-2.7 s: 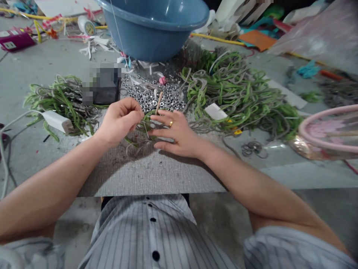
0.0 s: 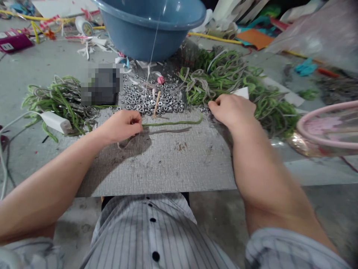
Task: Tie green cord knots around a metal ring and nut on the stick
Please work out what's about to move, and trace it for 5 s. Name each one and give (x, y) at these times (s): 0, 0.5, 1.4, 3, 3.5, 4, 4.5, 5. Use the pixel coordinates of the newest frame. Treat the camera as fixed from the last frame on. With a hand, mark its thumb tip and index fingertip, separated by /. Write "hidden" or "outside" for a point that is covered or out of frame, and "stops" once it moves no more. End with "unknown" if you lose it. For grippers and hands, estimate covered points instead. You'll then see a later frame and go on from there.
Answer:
thin metal wire: (149, 73) (152, 71) (152, 72) (152, 74) (156, 73) (219, 79) (212, 85) (211, 90)
large bunch of green and gray cords: (238, 86) (238, 86) hidden (229, 83) (236, 89) stops
small white block: (241, 94) (227, 109) stops
left hand: (138, 129)/(137, 131) (139, 128)/(139, 132) (139, 128)/(139, 132) (140, 128)/(139, 132) (142, 126)/(141, 129) (154, 140)/(154, 144) (157, 143)/(156, 146) (153, 155)/(154, 153)
right hand: (205, 101)/(210, 109) (197, 95)/(191, 94) unknown

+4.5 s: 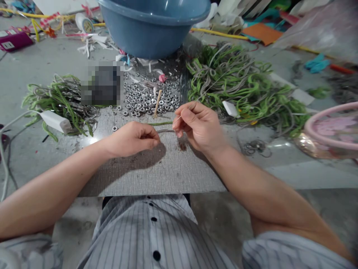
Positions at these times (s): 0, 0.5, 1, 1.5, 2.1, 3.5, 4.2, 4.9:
thin metal wire: (215, 84) (214, 89) hidden hidden hidden (165, 136) (154, 114) (163, 118)
left hand: (157, 144)/(156, 147) (153, 156)/(154, 154) (155, 154)/(157, 149) (159, 163)/(158, 161) (152, 113)/(157, 114) (161, 151)/(162, 155) (152, 123)/(165, 103) (152, 134)/(165, 102)
right hand: (182, 109)/(178, 116) (183, 120)/(176, 122) (184, 117)/(177, 120) (185, 117)/(179, 122) (162, 137)/(151, 132) (166, 130)/(161, 136) (178, 117)/(168, 118) (164, 131)/(154, 124)

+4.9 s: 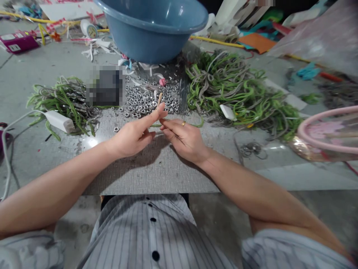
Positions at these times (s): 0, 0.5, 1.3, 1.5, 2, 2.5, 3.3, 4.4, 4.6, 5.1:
thin metal wire: (163, 120) (186, 127) (166, 138) (165, 140) (164, 140) (166, 123) (164, 123) (165, 138) stops
left hand: (152, 135)/(166, 104) (156, 137)/(161, 130) (159, 150)/(162, 152) (160, 153)/(163, 155) (163, 156)/(165, 159) (163, 145)/(178, 113) (149, 133)/(164, 105) (156, 148)/(157, 149) (156, 148)/(158, 151) (155, 148)/(164, 147)
right hand: (164, 131)/(155, 125) (165, 134)/(163, 138) (163, 132)/(166, 139) (161, 134)/(165, 140) (161, 134)/(165, 139) (182, 110)/(183, 120) (168, 130)/(162, 131) (164, 139)/(161, 134) (164, 142)/(162, 135) (165, 140)/(164, 136)

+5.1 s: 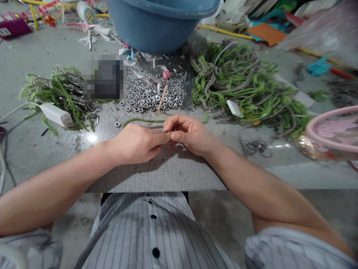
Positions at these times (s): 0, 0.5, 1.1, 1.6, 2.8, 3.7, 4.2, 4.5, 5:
thin metal wire: (170, 136) (172, 135) (175, 140) (174, 143) (168, 129) (169, 128) (158, 133) stops
left hand: (158, 144)/(166, 143) (161, 142)/(166, 139) (163, 143)/(176, 141) (166, 145)/(178, 143) (170, 135)/(167, 144) (169, 127)/(164, 134) (153, 134)/(149, 139) (153, 135)/(150, 139) (151, 136)/(147, 138)
right hand: (170, 137)/(168, 132) (167, 131)/(162, 126) (169, 136)/(156, 128) (169, 138)/(160, 130) (168, 124)/(163, 128) (170, 129)/(163, 132) (156, 137)/(158, 139) (158, 136)/(160, 140) (160, 134)/(164, 138)

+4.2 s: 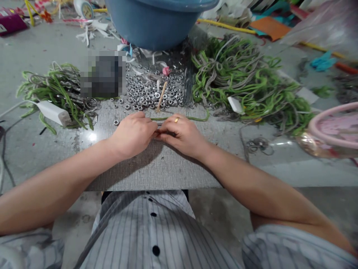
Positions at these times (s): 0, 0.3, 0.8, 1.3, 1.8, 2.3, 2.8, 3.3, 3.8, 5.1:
thin metal wire: (158, 131) (158, 131) (158, 132) (159, 133) (165, 122) (163, 120) (158, 128) (157, 127) (158, 127) (164, 122)
left hand: (153, 132)/(149, 137) (152, 133)/(150, 137) (150, 134)/(146, 136) (152, 134)/(148, 137) (156, 127)/(161, 127) (158, 127)/(153, 132) (151, 129)/(149, 131) (152, 129)/(149, 131) (150, 128)/(147, 131) (160, 124)/(160, 129)
right hand: (156, 135)/(157, 137) (157, 134)/(160, 139) (160, 132)/(163, 137) (161, 132)/(165, 137) (163, 123)/(163, 125) (169, 120)/(162, 120) (159, 129)/(158, 131) (160, 128)/(157, 130) (160, 128)/(155, 130) (164, 121)/(168, 130)

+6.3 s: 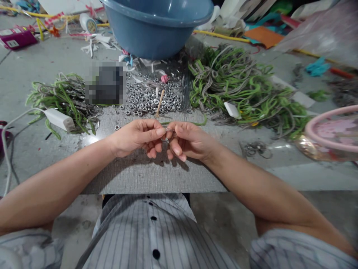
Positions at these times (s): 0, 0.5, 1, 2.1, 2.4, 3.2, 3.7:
left hand: (172, 133)/(160, 140) (171, 134)/(164, 145) (174, 138)/(163, 147) (174, 139)/(162, 150) (174, 139)/(161, 150) (171, 131)/(162, 146) (170, 133)/(163, 144)
right hand: (176, 127)/(169, 139) (174, 132)/(174, 144) (170, 135)/(171, 148) (167, 135)/(166, 148) (167, 136)/(165, 148) (169, 129)/(164, 142) (168, 129)/(167, 138)

